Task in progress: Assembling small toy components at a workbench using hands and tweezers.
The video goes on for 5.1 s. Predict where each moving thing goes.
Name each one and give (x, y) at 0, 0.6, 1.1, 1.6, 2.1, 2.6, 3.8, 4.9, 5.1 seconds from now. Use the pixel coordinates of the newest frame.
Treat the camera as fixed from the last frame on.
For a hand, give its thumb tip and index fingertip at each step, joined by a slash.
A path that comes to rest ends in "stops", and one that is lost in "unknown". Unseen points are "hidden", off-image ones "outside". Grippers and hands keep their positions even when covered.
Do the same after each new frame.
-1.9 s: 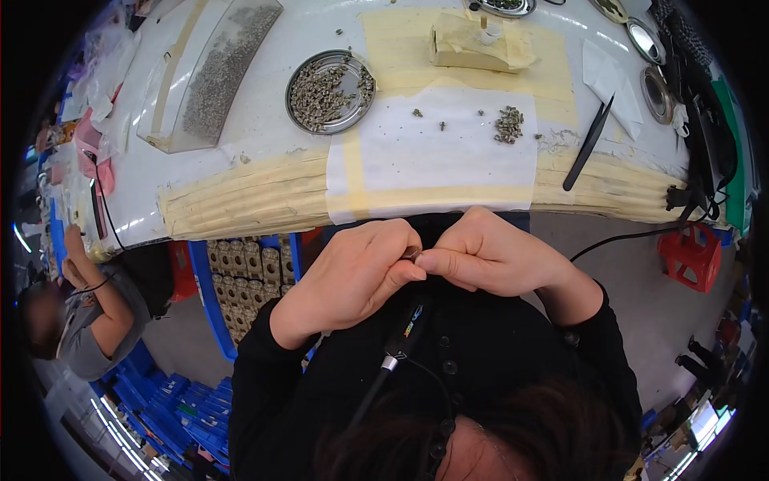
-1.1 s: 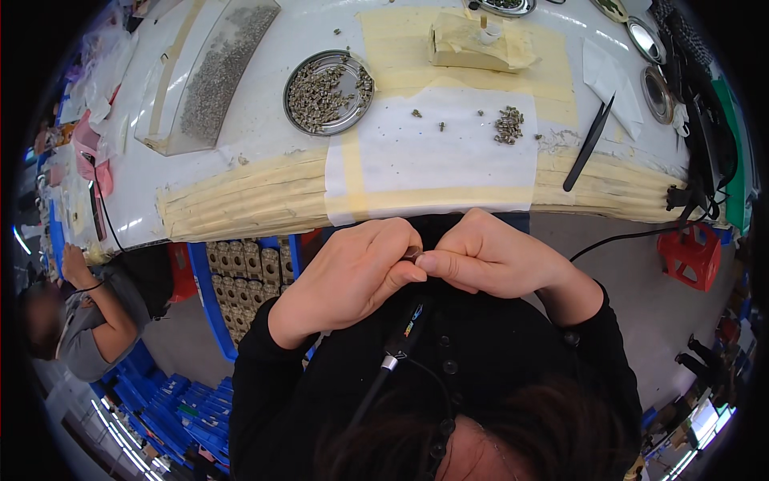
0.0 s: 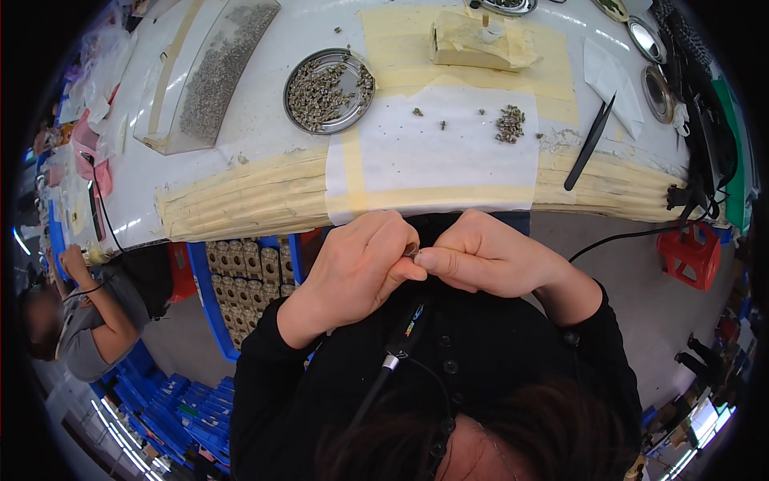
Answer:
metal craft knife: (407, 251) (406, 248) (409, 250) (407, 249) (407, 249) (406, 248) (401, 246) (375, 247) (386, 247)
left hand: (433, 272)/(403, 250) (432, 276)/(405, 245) (433, 275)/(405, 248) (432, 271)/(405, 245) (431, 271)/(406, 246) (432, 269)/(404, 246) (433, 266)/(403, 243) (394, 260)/(395, 250) (412, 268)/(400, 249)

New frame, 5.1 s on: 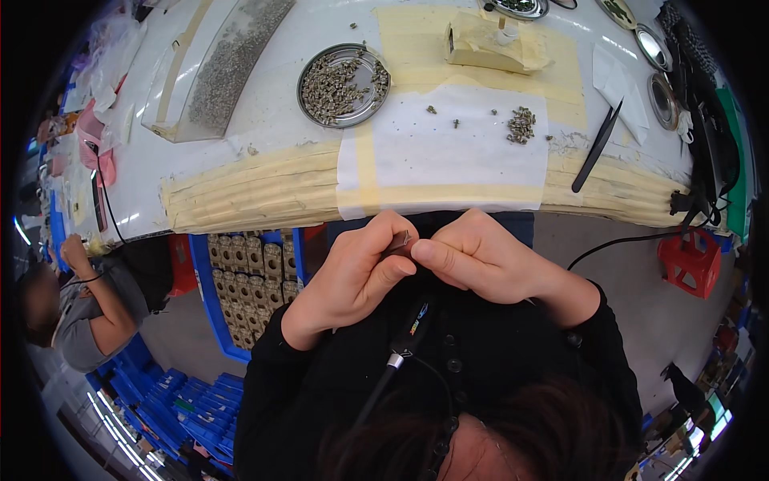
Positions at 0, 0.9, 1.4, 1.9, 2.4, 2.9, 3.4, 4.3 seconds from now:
metal craft knife: (396, 243) (403, 242) (406, 243) (404, 241) (398, 236) (404, 236) (403, 235) (344, 227)
left hand: (422, 264)/(409, 245) (426, 261)/(405, 247) (427, 260)/(406, 248) (426, 256)/(407, 246) (423, 250)/(403, 241) (425, 251)/(401, 241) (425, 248)/(405, 239) (364, 244)/(370, 235)

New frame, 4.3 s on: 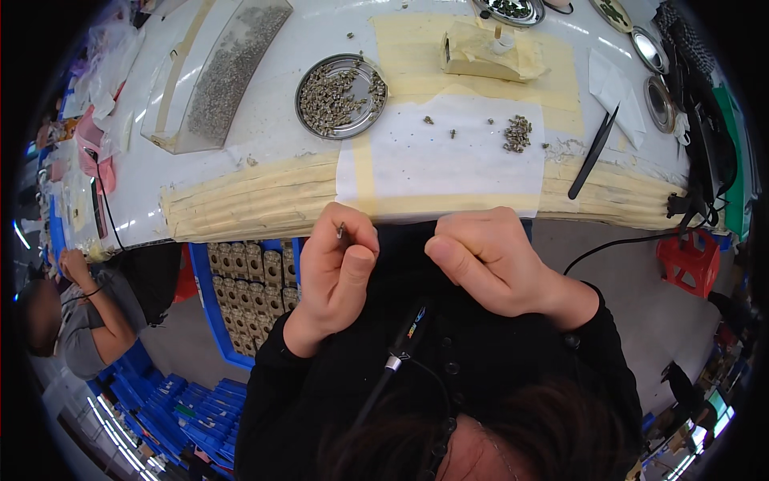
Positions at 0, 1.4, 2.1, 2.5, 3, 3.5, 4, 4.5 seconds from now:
metal craft knife: (344, 237) (357, 196) (384, 203) (377, 223) (361, 182) (250, 210) (251, 203) (251, 198)
small pile of beige toy parts: (517, 133) (517, 133) (517, 133) (517, 133) (517, 133) (520, 130) (533, 132) (533, 132)
left hand: (363, 254)/(369, 244) (398, 203)/(400, 212) (404, 211)/(399, 231) (394, 235)/(396, 255) (362, 196)/(399, 199) (221, 194)/(240, 196) (230, 186)/(249, 192) (246, 192)/(264, 201)
right hand: (429, 243)/(455, 268) (421, 218)/(457, 231) (421, 236)/(477, 237) (420, 248)/(467, 244) (475, 191)/(478, 248) (523, 164)/(530, 141) (505, 213)/(522, 185) (438, 250)/(462, 235)

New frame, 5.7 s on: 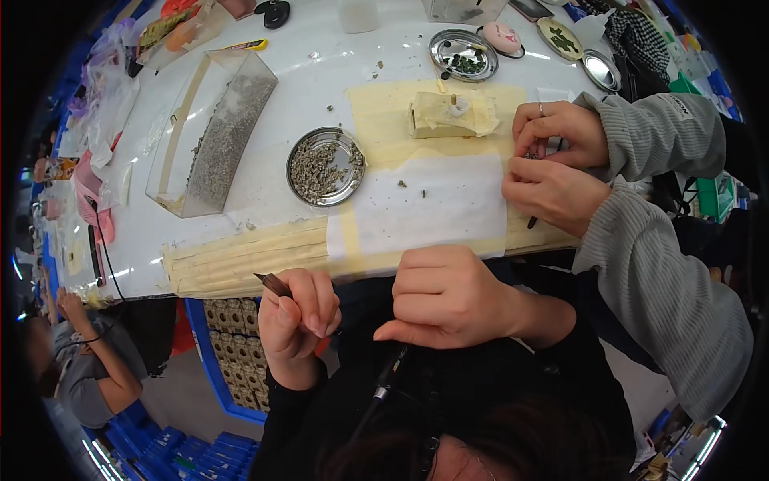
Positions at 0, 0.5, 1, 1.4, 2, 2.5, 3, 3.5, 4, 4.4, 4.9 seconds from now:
metal craft knife: (278, 286) (282, 283) (279, 282) (281, 268) (350, 297) (349, 259) (374, 284) (318, 318) (346, 312) (348, 311) (356, 306)
tiny beige toy part: hidden hidden hidden hidden (381, 297) (393, 256) (384, 279) (348, 311) (353, 309) (357, 309) (364, 304)
tiny beige toy part: (424, 192) (419, 196) (391, 204) stops
left hand: (277, 305)/(309, 322) (285, 303)/(314, 315) (283, 301)/(311, 314) (293, 297)/(323, 303) (382, 307)/(368, 316) (345, 269)/(375, 287) (405, 305)/(380, 288) (333, 324)/(334, 324) (363, 320)/(352, 311) (367, 323)/(352, 313) (376, 314)/(358, 310)
right hand: (384, 330)/(419, 312) (433, 200)/(434, 191) (411, 195)/(413, 187) (407, 198)/(411, 191) (387, 300)/(403, 296) (398, 262)/(403, 292) (391, 290)/(421, 329) (347, 316)/(388, 335) (356, 315)/(396, 335) (362, 315)/(403, 332) (368, 309)/(408, 328)

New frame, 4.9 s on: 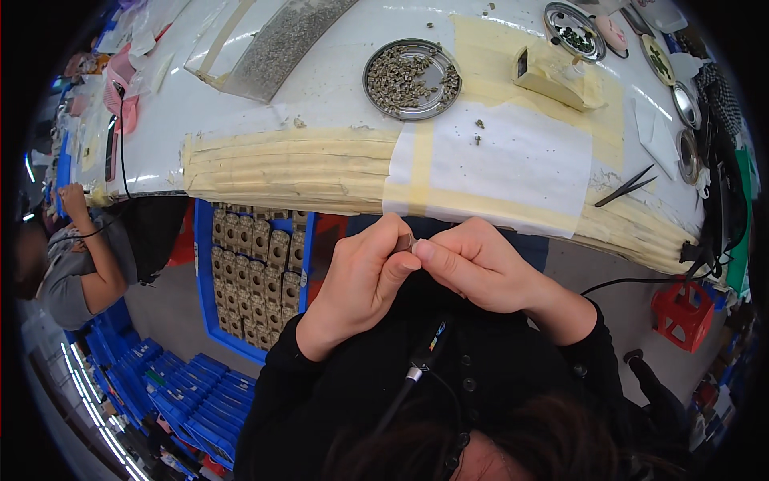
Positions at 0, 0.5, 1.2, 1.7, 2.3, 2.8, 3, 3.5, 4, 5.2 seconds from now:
left hand: (428, 258)/(400, 250) (437, 258)/(405, 252) (441, 256)/(413, 243) (441, 264)/(411, 251) (442, 265)/(408, 250) (441, 263)/(413, 254) (433, 259)/(413, 255) (436, 259)/(415, 259) (438, 260)/(417, 256) (432, 255)/(413, 254)
right hand: (420, 249)/(453, 286) (428, 249)/(463, 288) (432, 243)/(464, 291) (431, 249)/(466, 292) (433, 252)/(470, 292) (432, 254)/(468, 294) (431, 252)/(463, 295) (432, 254)/(457, 293) (430, 254)/(462, 293) (427, 249)/(452, 294)

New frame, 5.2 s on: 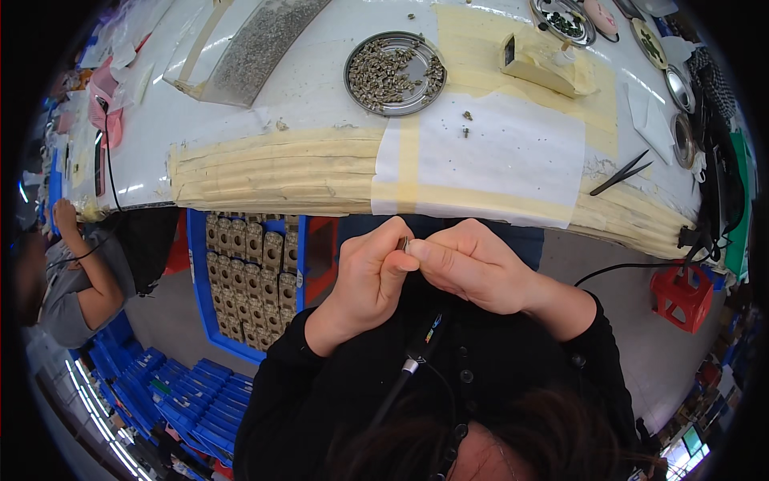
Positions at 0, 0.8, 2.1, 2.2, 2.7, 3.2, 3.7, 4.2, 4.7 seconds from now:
metal craft knife: (401, 244) (399, 245) (398, 245) (398, 247) (411, 247) (426, 247) stops
tiny beige toy part: (407, 244) (406, 244) (407, 245) (405, 245) (417, 246) (432, 245) stops
left hand: (424, 254)/(405, 252) (423, 257)/(403, 251) (425, 256)/(398, 251) (425, 256)/(397, 250) (429, 255)/(411, 250) (440, 251)/(424, 250) (440, 255)/(422, 252) (440, 254)/(424, 251) (440, 248)/(423, 249)
right hand: (418, 248)/(446, 292) (414, 244)/(452, 290) (416, 242)/(446, 293) (417, 241)/(444, 292) (425, 243)/(456, 287) (441, 242)/(464, 287) (439, 247)/(459, 288) (440, 246)/(459, 286) (440, 241)/(463, 282)

